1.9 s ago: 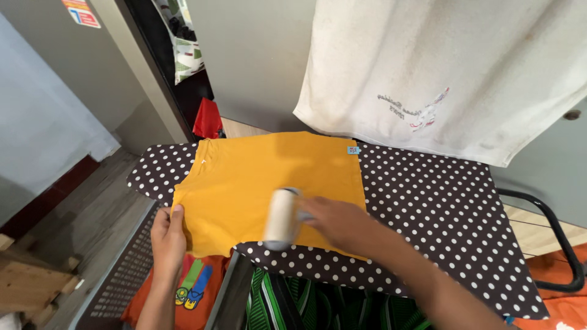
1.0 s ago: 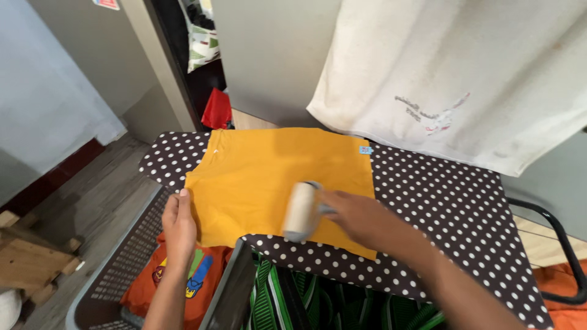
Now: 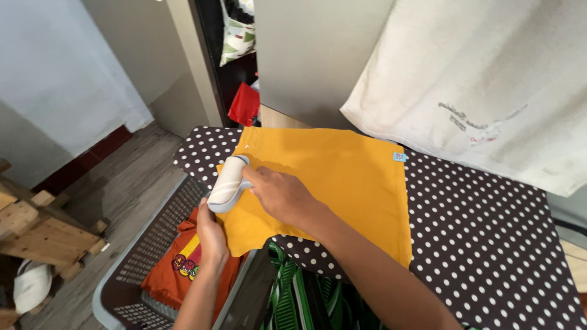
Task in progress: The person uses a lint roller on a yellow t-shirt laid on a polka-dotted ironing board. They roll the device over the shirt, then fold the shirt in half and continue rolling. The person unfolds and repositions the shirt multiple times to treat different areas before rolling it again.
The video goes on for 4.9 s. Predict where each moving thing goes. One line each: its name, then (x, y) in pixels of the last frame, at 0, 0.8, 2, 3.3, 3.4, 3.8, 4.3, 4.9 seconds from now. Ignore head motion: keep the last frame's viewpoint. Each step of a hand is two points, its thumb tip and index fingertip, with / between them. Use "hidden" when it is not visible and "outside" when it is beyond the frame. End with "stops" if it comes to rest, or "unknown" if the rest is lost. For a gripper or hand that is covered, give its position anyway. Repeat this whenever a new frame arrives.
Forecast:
yellow t-shirt: (316, 188) (313, 193) (334, 211) (328, 212) (332, 211) (336, 212) (331, 206) (328, 205)
gray-handled lint roller: (231, 183) (459, 209) (468, 208) (456, 207) (456, 197) (404, 172) (371, 162) (345, 147)
left hand: (205, 202)/(221, 192) (230, 202)/(237, 201) (316, 194)/(315, 177) (274, 125)/(267, 108) (278, 124)/(272, 108) (329, 144)/(332, 138) (316, 136)/(314, 132) (302, 127)/(295, 125)
right hand: (253, 190)/(249, 176) (438, 244)/(462, 217) (373, 189)/(382, 163) (485, 232)/(492, 219) (489, 218)/(490, 203) (434, 178)/(425, 164) (405, 171)/(398, 159) (369, 151)/(366, 139)

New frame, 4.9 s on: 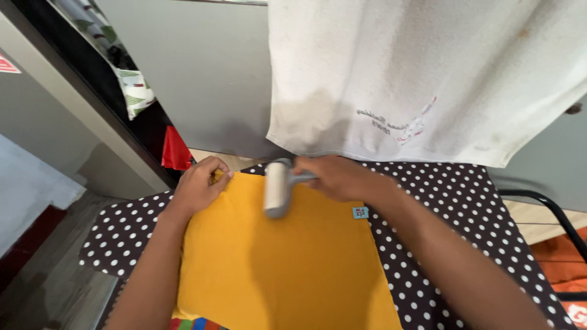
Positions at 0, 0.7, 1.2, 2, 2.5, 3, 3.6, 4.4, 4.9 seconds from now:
gray-handled lint roller: (279, 187) (266, 188) (333, 188) (360, 192) (243, 207) (262, 206) (227, 212) (230, 204) (190, 198)
left hand: (230, 175)/(223, 173) (224, 171)/(217, 170) (216, 169)/(206, 164) (188, 182)/(174, 196) (182, 194)/(167, 192) (161, 200)/(154, 197) (123, 193)/(133, 196) (168, 220)/(156, 233) (167, 231)/(151, 226)
right hand: (303, 187)/(297, 174) (293, 188)/(287, 179) (358, 187)/(349, 175) (389, 196)/(377, 180) (271, 205)/(263, 193) (289, 203)/(281, 190) (251, 208)/(240, 194) (259, 205)/(249, 191) (218, 199)/(205, 183)

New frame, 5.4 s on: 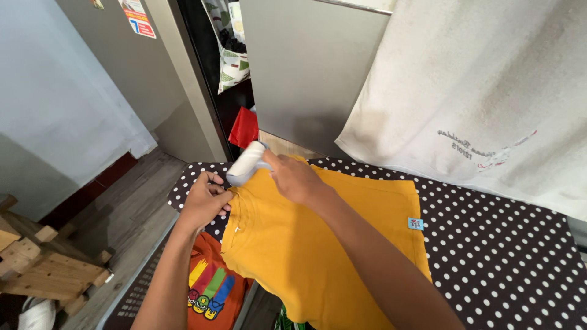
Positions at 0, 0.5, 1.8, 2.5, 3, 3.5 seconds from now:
gray-handled lint roller: (249, 163) (258, 171) (392, 202) (426, 199) (388, 192) (485, 235)
left hand: (231, 193)/(222, 184) (231, 192)/(223, 181) (257, 161)/(244, 160) (257, 160)/(256, 150) (256, 171)/(254, 153) (254, 179)/(239, 153)
right hand: (273, 176)/(268, 161) (283, 181)/(277, 166) (423, 207)/(412, 191) (459, 206)/(449, 192) (420, 203)/(413, 185) (517, 263)/(524, 239)

